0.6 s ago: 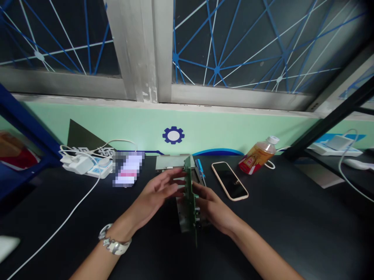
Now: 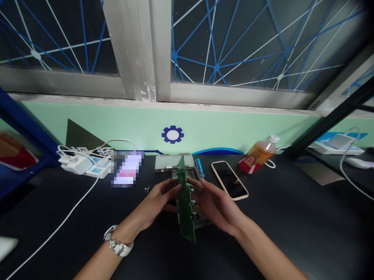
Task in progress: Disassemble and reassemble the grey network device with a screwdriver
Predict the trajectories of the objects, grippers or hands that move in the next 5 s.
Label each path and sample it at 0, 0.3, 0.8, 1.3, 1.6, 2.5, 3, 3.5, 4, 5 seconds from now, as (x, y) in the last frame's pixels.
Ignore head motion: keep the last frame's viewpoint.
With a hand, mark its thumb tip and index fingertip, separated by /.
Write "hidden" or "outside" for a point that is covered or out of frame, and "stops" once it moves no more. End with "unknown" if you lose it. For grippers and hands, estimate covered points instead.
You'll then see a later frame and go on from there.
green circuit board: (186, 198) (192, 194) (188, 189) (185, 197) (182, 185) (184, 182) (183, 183) (183, 185) (186, 186) (186, 194)
left hand: (182, 186)/(186, 179) (173, 182)/(176, 175) (172, 182)/(178, 179) (171, 181)/(177, 180) (171, 184)/(167, 173) (171, 183)/(174, 170) (176, 183)/(177, 173) (176, 183)/(177, 174) (174, 182)/(175, 172) (182, 189)/(179, 181)
right hand: (200, 180)/(186, 180) (205, 180)/(193, 173) (199, 184)/(196, 172) (201, 189)/(199, 194) (204, 182)/(206, 175) (196, 182)/(198, 191) (193, 188)/(192, 193) (191, 191)/(189, 192) (198, 179)/(200, 189) (187, 185)/(182, 193)

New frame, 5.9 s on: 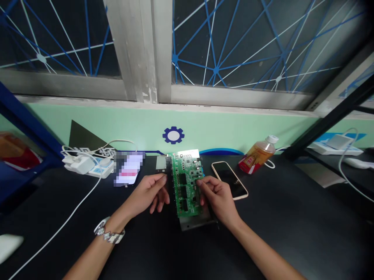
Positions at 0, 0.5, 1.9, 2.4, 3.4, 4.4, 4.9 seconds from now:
green circuit board: (185, 183) (183, 177) (185, 188) (184, 185) (183, 200) (181, 191) (182, 185)
left hand: (169, 177)/(165, 191) (168, 176)/(170, 185) (172, 181)/(172, 168) (171, 180)/(174, 183) (173, 189)/(177, 185) (178, 194)/(170, 183) (175, 186)/(174, 172)
right hand: (198, 181)/(198, 189) (197, 182)/(195, 185) (200, 186)/(201, 175) (200, 186)/(200, 173) (202, 194)/(196, 179) (186, 213)/(188, 197) (195, 189)/(192, 183)

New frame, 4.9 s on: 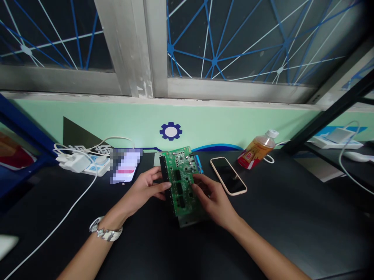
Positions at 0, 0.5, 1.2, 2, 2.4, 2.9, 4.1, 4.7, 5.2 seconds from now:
green circuit board: (179, 182) (180, 185) (184, 184) (182, 175) (183, 173) (183, 182) (181, 186) (186, 194) (184, 195)
left hand: (171, 183)/(171, 168) (183, 184)/(176, 172) (178, 185)/(181, 174) (168, 174)/(169, 178) (168, 173)/(170, 179) (163, 174)/(169, 172) (166, 175)/(170, 174) (181, 180)/(179, 170) (181, 185)/(183, 169)
right hand: (193, 185)/(190, 179) (184, 197)/(189, 198) (190, 186)/(187, 190) (198, 178)/(195, 179) (197, 177)/(196, 178) (202, 178)/(197, 166) (192, 194)/(194, 163) (188, 196)/(186, 167) (187, 196)/(185, 169)

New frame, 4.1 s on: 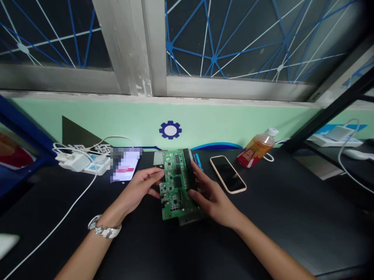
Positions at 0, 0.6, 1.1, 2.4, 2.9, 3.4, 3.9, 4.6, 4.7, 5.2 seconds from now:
green circuit board: (181, 184) (185, 192) (183, 193) (187, 194) (181, 181) (182, 178) (186, 186) (182, 186) (183, 184) (185, 189)
left hand: (165, 174)/(169, 173) (180, 178)/(178, 169) (181, 184)/(182, 168) (177, 198)/(197, 185) (168, 177)/(166, 159) (163, 171)/(166, 180) (165, 173)/(170, 174) (180, 184)/(185, 178) (179, 182)/(184, 177) (171, 181)/(179, 176)
right hand: (192, 193)/(194, 161) (187, 195)/(186, 166) (186, 194)/(184, 168) (193, 197)/(190, 190) (191, 195)/(185, 180) (192, 185)/(198, 189) (201, 186)/(193, 166) (179, 229)/(188, 167) (180, 224)/(190, 165) (191, 190)/(189, 166)

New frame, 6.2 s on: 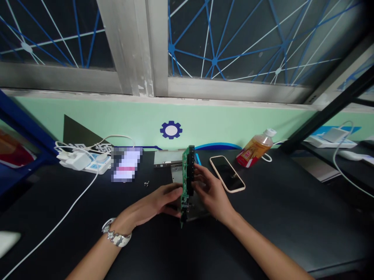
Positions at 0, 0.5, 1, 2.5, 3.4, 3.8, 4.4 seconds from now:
green circuit board: (188, 184) (186, 189) (180, 189) (184, 181) (192, 187) (196, 186) (186, 190)
left hand: (183, 189)/(192, 189) (181, 202)/(176, 163) (175, 189)/(166, 153) (174, 183)/(175, 175) (176, 184)/(185, 173) (182, 185)/(191, 175) (179, 184)/(177, 182)
right hand: (193, 184)/(191, 165) (197, 179)/(190, 164) (187, 200)/(185, 174) (202, 187)/(191, 165) (193, 185)/(189, 166) (191, 189)/(186, 172) (198, 184)/(195, 173)

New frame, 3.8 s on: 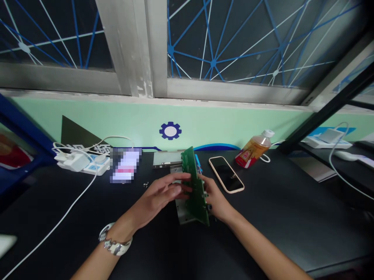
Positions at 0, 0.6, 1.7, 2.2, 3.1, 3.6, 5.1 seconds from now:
green circuit board: (195, 187) (186, 191) (188, 194) (192, 194) (189, 193) (185, 194) (183, 196)
blue-handled screwdriver: (200, 168) (200, 168) (200, 168) (200, 168) (200, 168) (200, 168) (227, 167)
left hand: (181, 186)/(190, 177) (179, 185)/(177, 183) (181, 190)/(178, 194) (181, 193)/(184, 194) (148, 183)/(147, 182) (156, 180)/(157, 181) (175, 178)/(176, 177)
right hand: (191, 190)/(185, 173) (197, 185)/(194, 174) (200, 190)/(195, 178) (206, 189)/(196, 177) (202, 193)/(199, 176) (198, 195)/(195, 177) (211, 170)/(211, 171)

